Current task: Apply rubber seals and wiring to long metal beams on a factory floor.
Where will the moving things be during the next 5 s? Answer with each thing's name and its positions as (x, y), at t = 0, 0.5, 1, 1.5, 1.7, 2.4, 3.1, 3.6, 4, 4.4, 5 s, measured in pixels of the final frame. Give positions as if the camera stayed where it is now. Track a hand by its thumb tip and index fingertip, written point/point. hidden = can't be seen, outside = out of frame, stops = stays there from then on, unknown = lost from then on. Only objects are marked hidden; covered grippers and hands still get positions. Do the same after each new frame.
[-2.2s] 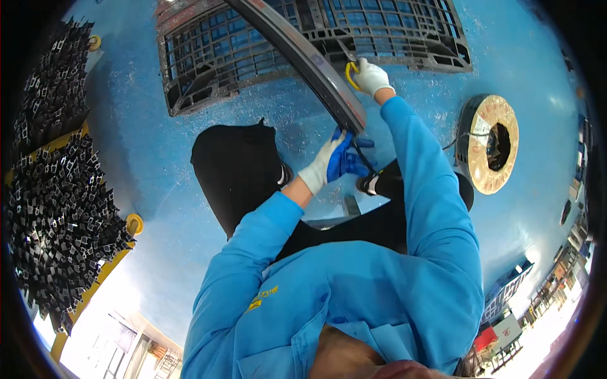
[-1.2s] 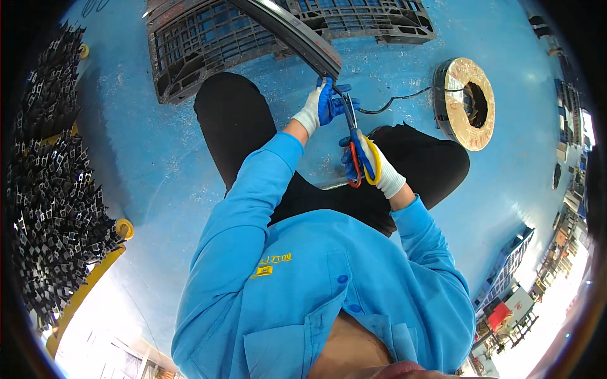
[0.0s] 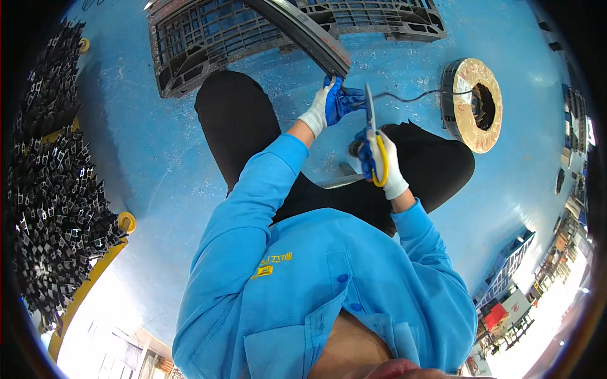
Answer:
long dark metal beam: (292, 23) (261, 14) (247, 5) (253, 16) (262, 16) hidden hidden hidden hidden hidden hidden
scissors with yellow and red handles: (374, 137) (352, 51) (328, 20) stops
left hand: (334, 76)/(353, 82) (332, 95)/(332, 90) (339, 107)/(334, 91) (271, 39)/(292, 35) (298, 34)/(317, 31) unknown
right hand: (368, 131)/(363, 142) (351, 49)/(358, 47) (302, 47)/(310, 37) (348, 107)/(334, 76) (380, 137)/(364, 98) unknown

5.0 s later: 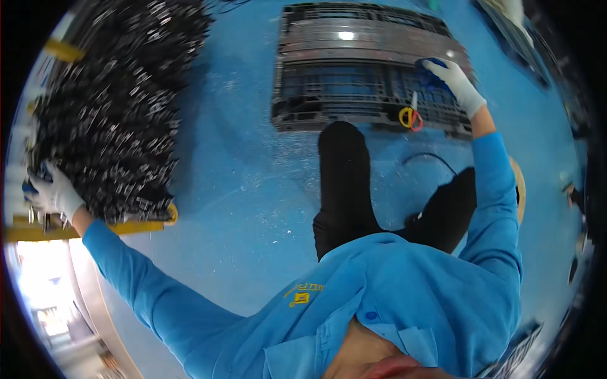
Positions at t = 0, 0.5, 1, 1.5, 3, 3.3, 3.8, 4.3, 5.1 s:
long dark metal beam: (370, 55) (370, 55) (370, 55) (389, 67) (409, 102) (408, 109) (363, 74) (367, 92) (368, 83)
left hand: (47, 160)/(30, 172) (267, 50)/(264, 34) (355, 77)/(352, 64) (356, 62)/(358, 56) (344, 93)/(354, 81) (341, 81)/(350, 80) (351, 59)/(332, 57) (372, 146)/(386, 149) (366, 135)/(380, 139)
right hand: (428, 63)/(422, 63) (443, 124)/(442, 128) (430, 145)/(434, 139) (431, 147)/(433, 141) (466, 119)/(472, 105) (464, 120)/(468, 112) (393, 98)/(393, 105) (399, 117)/(394, 123) (405, 166)/(405, 165)

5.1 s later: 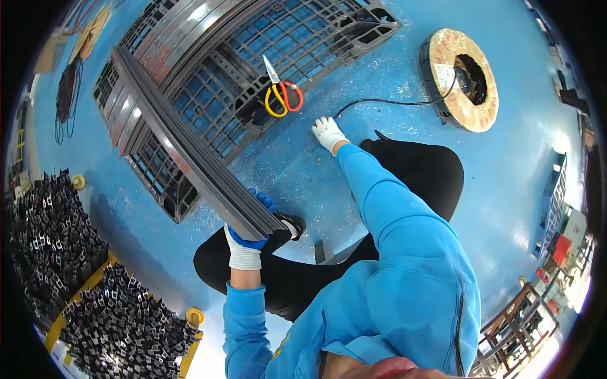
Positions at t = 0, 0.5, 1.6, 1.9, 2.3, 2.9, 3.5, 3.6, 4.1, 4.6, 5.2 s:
long dark metal beam: (178, 152) (181, 145) (173, 146) (179, 137) (185, 132) (195, 128) (212, 138) (213, 140) (222, 140) stops
black rubber seal strip: (389, 101) (387, 98) (427, 112) (478, 105) (561, 105) (352, 92) (332, 147) (328, 156) (328, 150) (330, 157) (330, 157)
left hand: (232, 205)/(249, 193) (234, 205)/(251, 193) (230, 178)/(241, 168) (239, 176)/(252, 166) (239, 176)/(255, 164) (256, 164)/(270, 151) (263, 169)/(281, 153) (265, 169)/(282, 154) (264, 169)/(285, 152) stops
right hand: (318, 132)/(317, 131) (312, 132)/(313, 131) (459, 55)/(458, 50) unknown

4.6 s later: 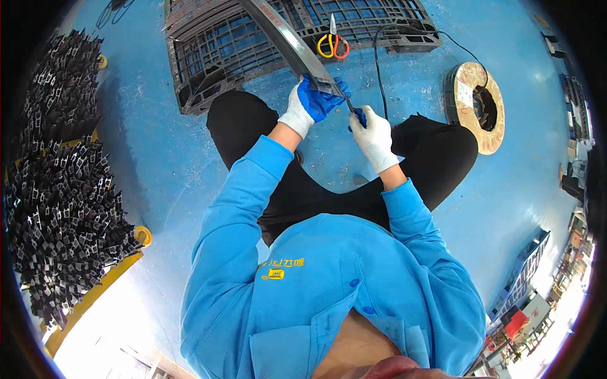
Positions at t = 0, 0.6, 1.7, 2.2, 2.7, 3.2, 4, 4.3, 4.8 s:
long dark metal beam: (285, 36) (286, 37) (279, 38) (275, 38) (276, 37) (271, 32) (259, 18) (259, 17) (266, 23)
black rubber seal strip: (377, 52) (376, 54) (381, 56) (374, 59) (373, 63) (387, 74) (436, 108) (428, 107) (421, 102)
left hand: (304, 75)/(326, 71) (305, 76)/(326, 73) (302, 80)/(320, 75) (297, 80)/(314, 72) (294, 81)/(310, 75) (297, 78)/(314, 73) (292, 79)/(304, 73) (290, 76)/(303, 69) (294, 80)/(303, 74)
right hand: (354, 117)/(360, 114) (351, 114)/(359, 111) (339, 110)/(335, 112) (341, 114)/(335, 117) (342, 119)/(340, 122) (336, 106)/(336, 113) (330, 109)/(330, 115) (330, 108)/(329, 115) (334, 106)/(335, 110)

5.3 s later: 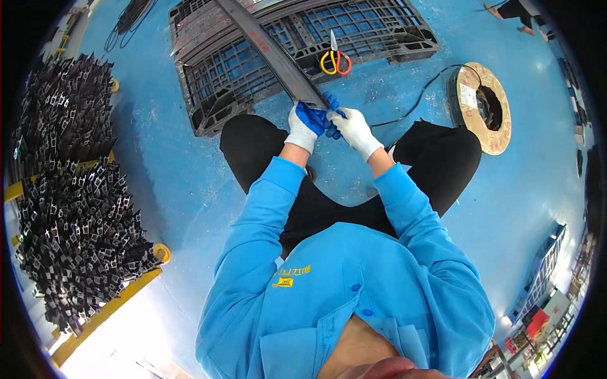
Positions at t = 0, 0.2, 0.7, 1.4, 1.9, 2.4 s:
black rubber seal strip: (413, 109) (407, 105) (415, 103) (407, 119) (409, 122) (396, 128)
right hand: (335, 122)/(334, 126) (341, 131)/(339, 136) (342, 118)/(338, 125) (342, 135)/(339, 141) (343, 126)/(342, 129) (340, 116)/(337, 121)

